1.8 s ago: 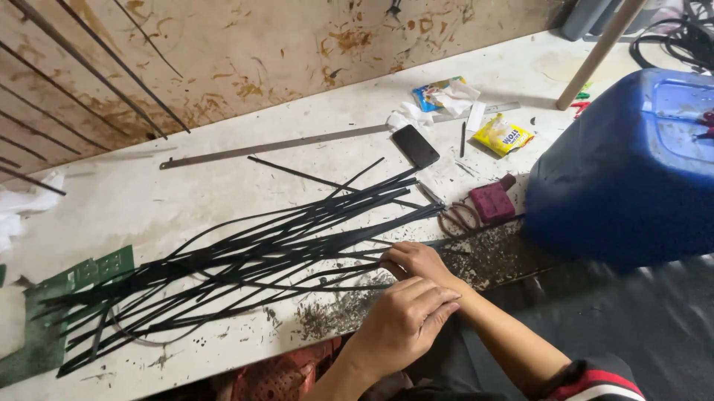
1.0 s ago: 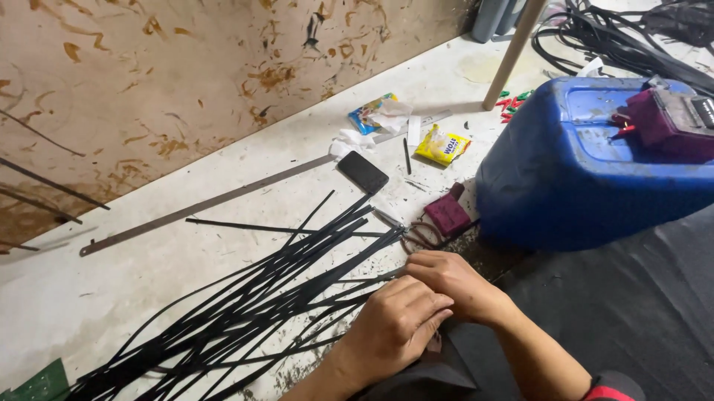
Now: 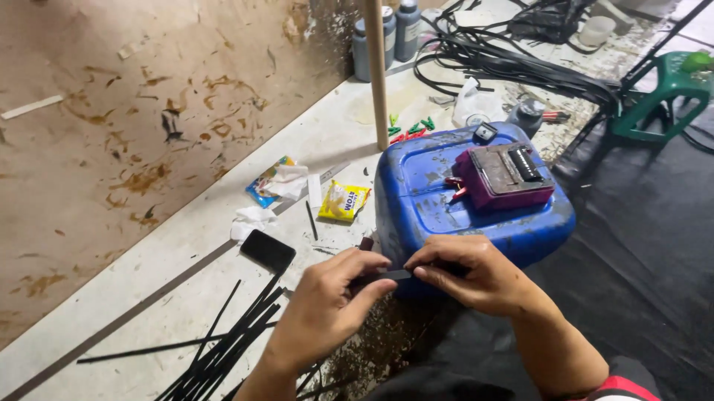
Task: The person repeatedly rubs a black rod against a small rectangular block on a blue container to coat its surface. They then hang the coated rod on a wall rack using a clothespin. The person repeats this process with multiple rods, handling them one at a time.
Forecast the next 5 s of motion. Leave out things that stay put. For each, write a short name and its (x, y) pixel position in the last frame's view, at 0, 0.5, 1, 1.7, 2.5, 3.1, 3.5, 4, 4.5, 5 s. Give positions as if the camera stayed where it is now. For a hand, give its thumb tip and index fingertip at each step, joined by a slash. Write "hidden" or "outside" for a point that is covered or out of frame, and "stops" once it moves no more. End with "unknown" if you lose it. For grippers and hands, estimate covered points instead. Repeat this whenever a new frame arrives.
long flat black strip: (396, 274) (449, 229) (505, 174) (517, 162) (521, 160) (523, 160) (520, 160) (513, 159) (507, 163) (505, 166)
left hand: (393, 287)/(388, 267) (440, 231)/(440, 229) (483, 178)/(484, 179) (500, 171)/(500, 164) (505, 168)/(510, 158) (511, 164)/(509, 163) (504, 162)/(501, 164) (499, 166)/(500, 159) (491, 170)/(494, 163) (490, 175)/(492, 170)
right hand: (416, 273)/(406, 270) (464, 234)/(455, 229) (538, 169)/(531, 170) (545, 159)/(534, 159) (546, 158)/(539, 157) (545, 156)/(533, 160) (544, 155)/(530, 159) (535, 156)/(527, 156) (528, 158)/(522, 158) (530, 161)/(522, 163)

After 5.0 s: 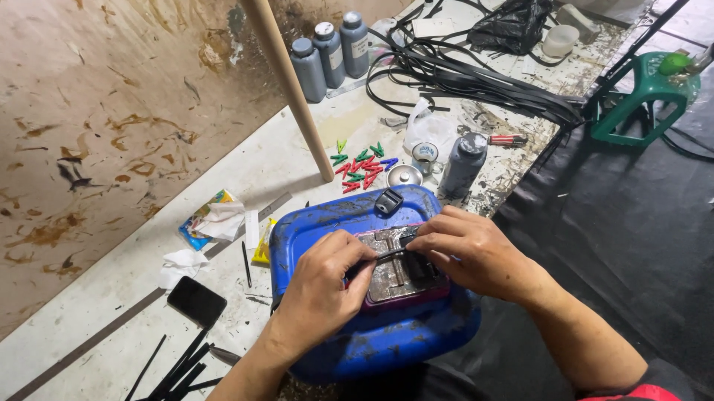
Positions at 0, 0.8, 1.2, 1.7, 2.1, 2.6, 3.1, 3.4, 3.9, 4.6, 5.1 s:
long flat black strip: (390, 254) (403, 248) (411, 247) (414, 247) (410, 249) (408, 251) (410, 251) (423, 249) (428, 247) (424, 250) (422, 250)
left hand: (373, 265)/(374, 260) (389, 258)/(391, 256) (388, 257)/(389, 261) (386, 259)/(388, 266) stops
right hand: (418, 249)/(411, 248) (425, 248)/(418, 246) (444, 244)/(433, 247) (448, 240)/(438, 246) (437, 245)/(425, 252) (440, 245)/(425, 252) (440, 245)/(430, 252) (472, 242)/(455, 249) (479, 239)/(464, 240) (465, 242)/(451, 247) (461, 245)/(447, 248)

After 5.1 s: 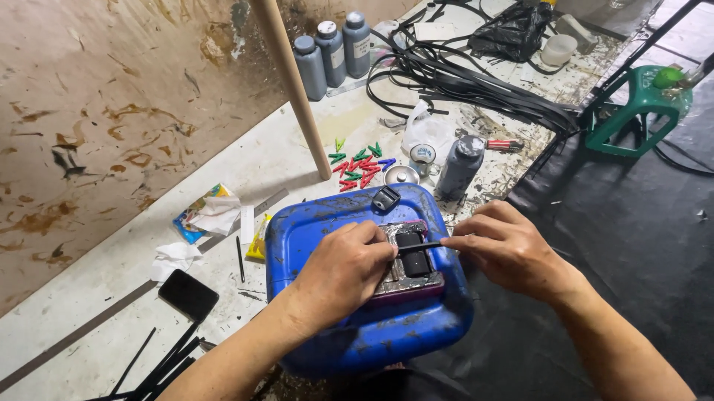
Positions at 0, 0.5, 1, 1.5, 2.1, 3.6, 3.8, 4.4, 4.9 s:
right hand: (458, 242)/(444, 245) (461, 245)/(447, 247) (458, 243)/(445, 246) (459, 244)/(449, 247) (450, 247)/(440, 248) (444, 246)/(433, 250) (438, 246)/(426, 253) (462, 244)/(450, 247) (459, 245)/(447, 247)

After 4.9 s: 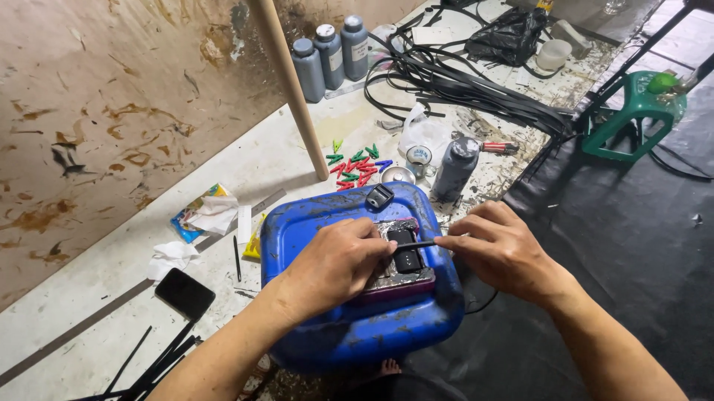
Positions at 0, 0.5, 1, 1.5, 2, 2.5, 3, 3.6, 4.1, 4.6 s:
long flat black strip: (415, 245) (415, 246) (416, 246) (416, 246) (412, 247) (416, 245) (413, 247) (403, 251) stops
right hand: (451, 242)/(439, 245) (452, 244)/(440, 247) (452, 242)/(440, 247) (452, 244)/(442, 248) (441, 243)/(434, 248) (447, 243)/(442, 247) (441, 247)/(440, 249) (415, 248)/(419, 250) stops

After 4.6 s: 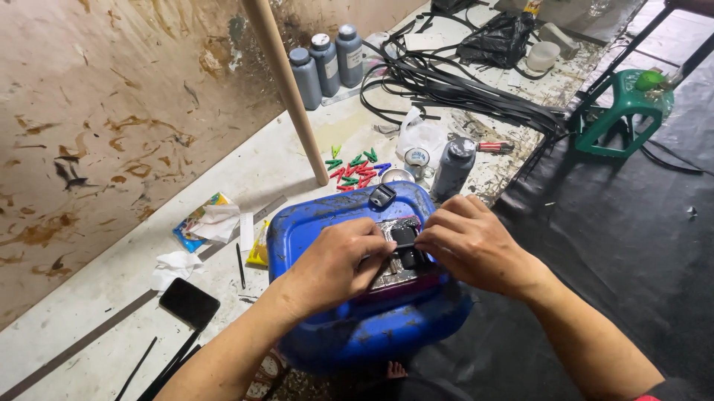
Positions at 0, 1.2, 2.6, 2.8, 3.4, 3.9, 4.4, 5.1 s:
long flat black strip: (406, 246) (433, 240) (467, 307) (449, 364) outside outside outside outside
left hand: (384, 252)/(382, 266) (388, 259)/(405, 254) (433, 318)/(425, 325) (408, 358)/(410, 371) outside outside outside outside
right hand: (416, 240)/(424, 243) (454, 235)/(459, 237) (480, 313)/(494, 316) (465, 378)/(473, 379) outside outside outside outside

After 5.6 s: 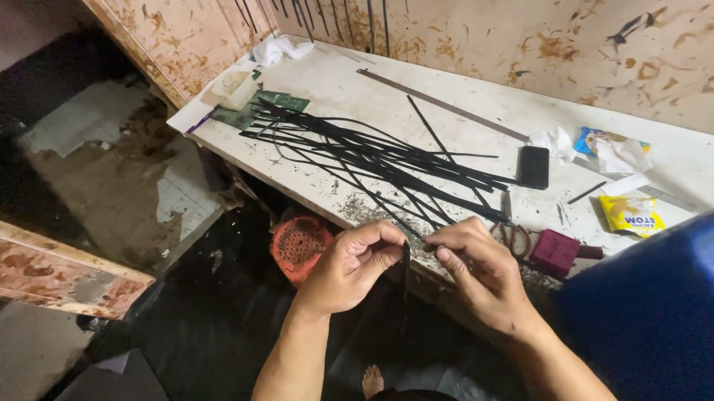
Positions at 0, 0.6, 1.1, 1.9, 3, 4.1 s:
long flat black strip: (406, 284) (468, 316) (504, 335) outside outside outside
left hand: (401, 252)/(406, 249) (470, 285)/(473, 288) (501, 315)/(499, 317) outside outside outside
right hand: (438, 257)/(424, 244) (481, 270)/(477, 272) (566, 291)/(556, 287) outside outside outside

